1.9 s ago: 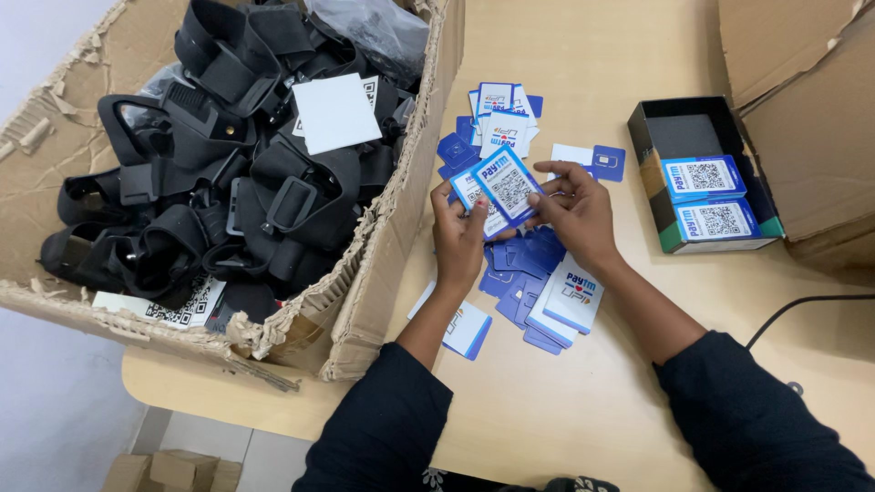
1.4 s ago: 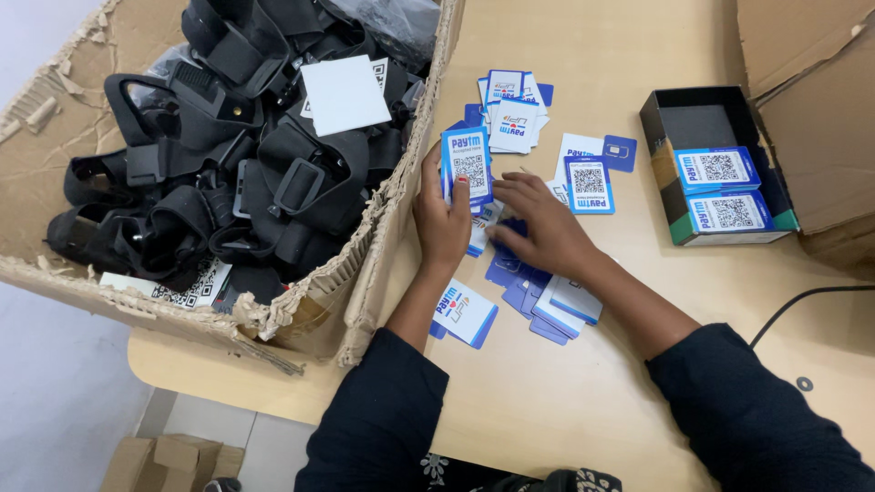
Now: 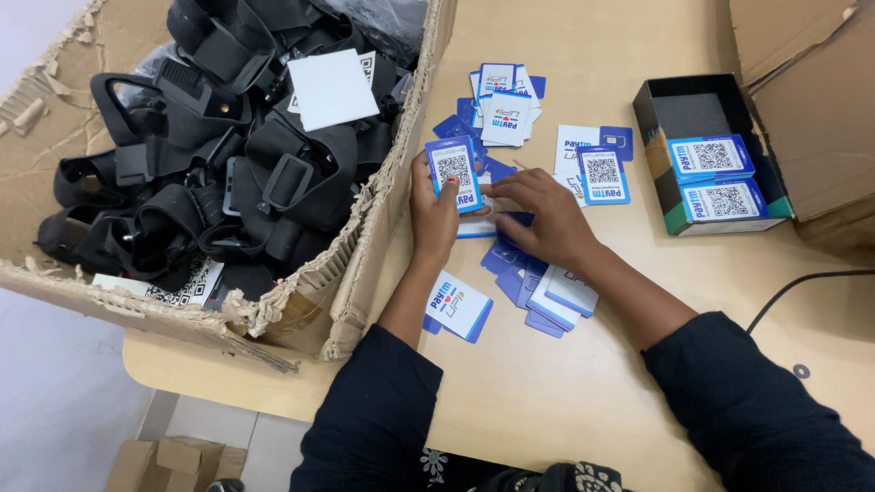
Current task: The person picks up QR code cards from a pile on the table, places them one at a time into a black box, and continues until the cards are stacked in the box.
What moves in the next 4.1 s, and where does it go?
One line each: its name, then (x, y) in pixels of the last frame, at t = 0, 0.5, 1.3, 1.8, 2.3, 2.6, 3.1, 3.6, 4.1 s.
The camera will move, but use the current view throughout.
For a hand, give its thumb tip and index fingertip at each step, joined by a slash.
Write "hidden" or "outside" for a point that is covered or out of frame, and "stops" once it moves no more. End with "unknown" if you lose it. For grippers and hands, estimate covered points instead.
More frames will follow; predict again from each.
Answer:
stack of Paytm QR cards: (454, 175) (453, 176) (458, 171) (458, 170) (463, 169) (473, 177) (487, 185) (498, 175) (490, 188)
Paytm QR card: (477, 219) (494, 190) (465, 151) (465, 155) (467, 154) (476, 162) hidden hidden hidden
Paytm QR card: (458, 306) (458, 306) (458, 306) (466, 242) (511, 204) (572, 148) (498, 170) hidden hidden
left hand: (455, 176)/(440, 144) (454, 176)/(445, 148) (457, 166)/(447, 140) (457, 169)/(447, 141) (459, 164)/(453, 139) (467, 177)/(461, 154) (487, 184)/(479, 161) (483, 189)/(476, 166) (485, 193)/(479, 160)
right hand: (499, 220)/(488, 191) (497, 225)/(502, 189) (513, 170)/(521, 164) (481, 251)/(478, 225) (497, 225)/(520, 194) (564, 158)/(579, 136) (507, 202)/(506, 160) (521, 177)/(523, 165) (508, 196)/(513, 153)

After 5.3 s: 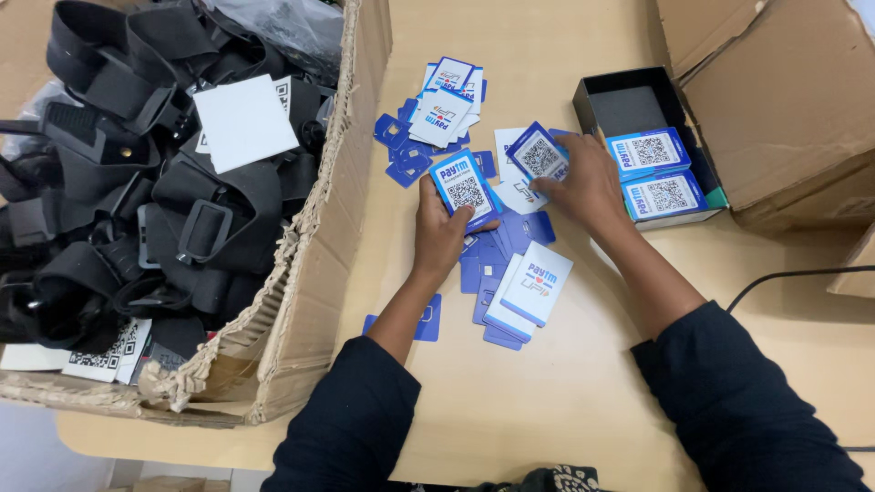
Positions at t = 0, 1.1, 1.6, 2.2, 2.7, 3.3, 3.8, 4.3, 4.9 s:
stack of Paytm QR cards: (465, 191) (512, 150) (650, 90) (628, 107) (631, 107) (625, 114) stops
stack of Paytm QR cards: hidden hidden hidden hidden hidden (521, 185) (528, 181) (459, 181) (464, 181)
left hand: (470, 207)/(455, 172) (510, 154)/(497, 142) (630, 77)/(640, 65) (600, 97)/(597, 91) (624, 82)/(614, 68) (461, 163)/(466, 147) (461, 167)/(465, 155) (462, 165)/(444, 143) (462, 173)/(454, 165)
right hand: (534, 184)/(557, 146) (527, 157)/(527, 143) (690, 73)/(683, 54) (666, 98)/(651, 75) (664, 95)/(655, 76) (526, 178)/(519, 152) (546, 209)/(530, 160) (476, 219)/(466, 182) (510, 177)/(544, 146)

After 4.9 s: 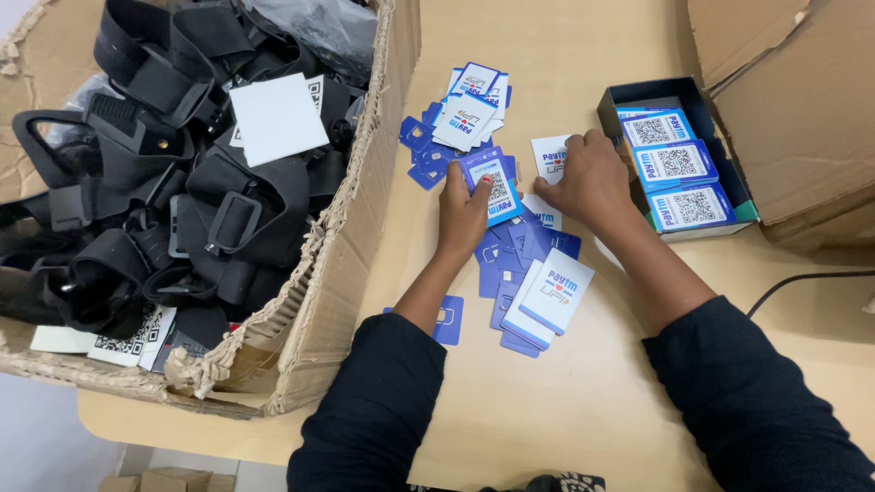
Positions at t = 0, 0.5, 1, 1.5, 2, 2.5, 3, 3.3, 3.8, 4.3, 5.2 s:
stack of Paytm QR cards: (491, 186) (493, 181) (486, 187) (449, 180) (456, 177) (458, 179) (460, 177) (458, 179) (456, 181) (465, 194) (452, 181)
Paytm QR card: (551, 157) (563, 136) (487, 177) (444, 173) (451, 170) (454, 172) hidden hidden hidden hidden hidden
Paytm QR card: (463, 122) (463, 122) (463, 122) (464, 120) (493, 117) (495, 130) (458, 171) (454, 173) (451, 175) hidden hidden
Paytm QR card: hidden hidden hidden hidden (461, 131) (461, 131) (461, 131) (472, 138) (491, 101) (472, 151) (442, 168)
left hand: (490, 178)/(481, 170) (494, 181)/(480, 156) (490, 178)/(463, 154) (443, 170)/(417, 158) (453, 168)/(427, 144) (451, 162)/(429, 144) (461, 174)/(436, 147) (454, 174)/(430, 146) (452, 176)/(431, 144) (443, 155)/(444, 143) (448, 172)/(426, 146)
right hand: (537, 184)/(572, 155) (571, 153)/(580, 143) (510, 159)/(505, 150) (456, 150)/(467, 104) (487, 126)/(478, 111) (498, 125)/(503, 101) (483, 162)/(475, 126) (493, 168)/(482, 132) (524, 100)/(518, 96) (491, 120)/(482, 122) (494, 120)/(493, 108)

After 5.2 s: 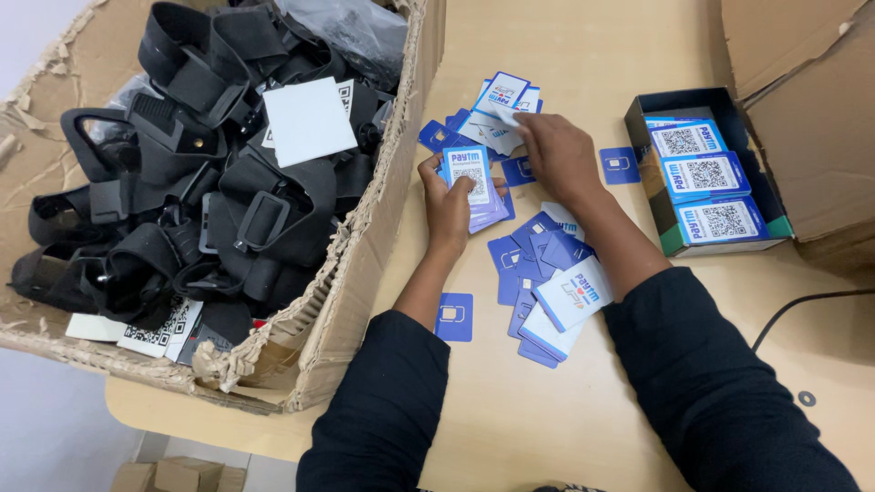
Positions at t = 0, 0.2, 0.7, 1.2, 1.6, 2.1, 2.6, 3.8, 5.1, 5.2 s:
stack of Paytm QR cards: (476, 187) (478, 185) (484, 191) (479, 173) (469, 171) (482, 178) (481, 169) (695, 118) (655, 138) (686, 139)
Paytm QR card: (495, 126) (532, 119) (485, 157) (469, 164) (458, 162) (473, 169) hidden hidden hidden hidden
Paytm QR card: (503, 93) (503, 93) (503, 93) (484, 92) (505, 124) (492, 146) (477, 165) hidden hidden hidden
left hand: (472, 179)/(451, 152) (476, 175)/(456, 147) (436, 149)/(465, 140) (466, 164)/(446, 138) (454, 163)/(435, 139) (447, 153)/(451, 146) (479, 166)/(463, 132) (675, 116)/(690, 90) (547, 127)/(552, 105) (504, 137)/(511, 112)
right hand: (521, 129)/(521, 117) (562, 92)/(551, 100) (502, 134)/(498, 138) (486, 117)/(490, 81) (501, 147)/(508, 123) (510, 164)/(510, 154) (492, 188)/(511, 126) (751, 112)/(754, 85) (670, 130)/(664, 110) (610, 148)/(604, 130)

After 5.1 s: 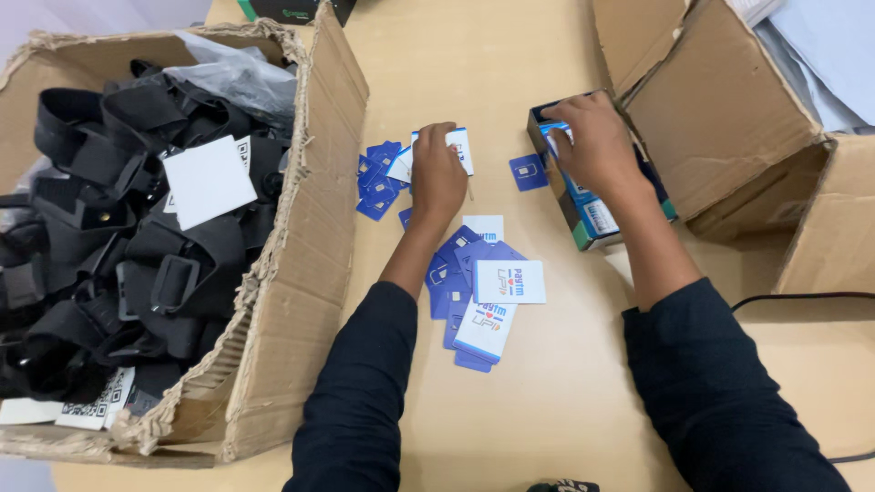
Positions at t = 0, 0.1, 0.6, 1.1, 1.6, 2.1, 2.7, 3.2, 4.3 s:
stack of Paytm QR cards: (556, 139) (584, 138) stops
stack of Paytm QR cards: (451, 150) (451, 150) (439, 164) (426, 167) (411, 172) (405, 171) (414, 170) (391, 172) (400, 174)
Paytm QR card: hidden hidden hidden (456, 192) (459, 187) (444, 139) (401, 164) (378, 169) hidden
Paytm QR card: hidden hidden hidden hidden (422, 175) (422, 175) (422, 175) (424, 153) (384, 176)
Paytm QR card: hidden hidden hidden hidden hidden hidden hidden (411, 165) (433, 164)
left hand: (452, 147)/(451, 126) (414, 162)/(416, 138) (390, 193)/(384, 166) (420, 180)/(397, 154) (395, 177)/(398, 167) (390, 178)/(383, 167) (405, 177)/(386, 168) (386, 185)/(364, 169) (387, 181)/(371, 165)
right hand: (556, 133)/(547, 116) (507, 158)/(500, 143) (432, 194)/(427, 155) (434, 149)/(432, 148) (456, 223)/(453, 156) (469, 133)/(470, 126) (430, 166)/(444, 166) (434, 186)/(460, 152) (437, 188)/(440, 145)

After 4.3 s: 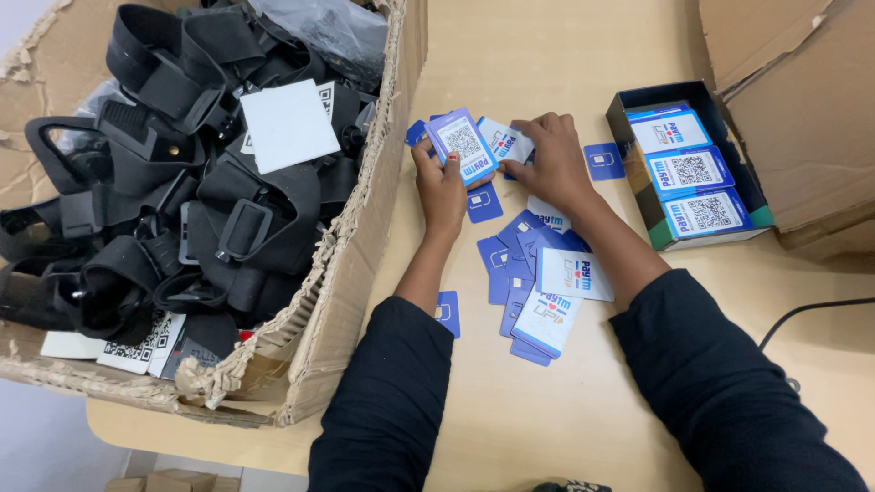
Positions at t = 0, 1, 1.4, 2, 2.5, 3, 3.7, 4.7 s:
stack of Paytm QR cards: (462, 149) (467, 148) (471, 156) (490, 144) (518, 130) (701, 117) (675, 122) (680, 133)
Paytm QR card: (505, 142) (478, 141) hidden hidden hidden hidden hidden hidden
left hand: (455, 154)/(439, 135) (449, 149)/(443, 139) (460, 151)/(445, 139) (482, 146)/(475, 132) (516, 141)/(503, 123) (676, 129)/(687, 84) (654, 122)/(632, 108) (515, 196)/(534, 187)
right hand: (505, 168)/(516, 122) (493, 174)/(471, 139) (474, 184)/(477, 148) (499, 151)/(504, 126) (534, 142)/(527, 108) (728, 103)/(729, 82) (704, 130)/(694, 93) (584, 294)/(565, 245)

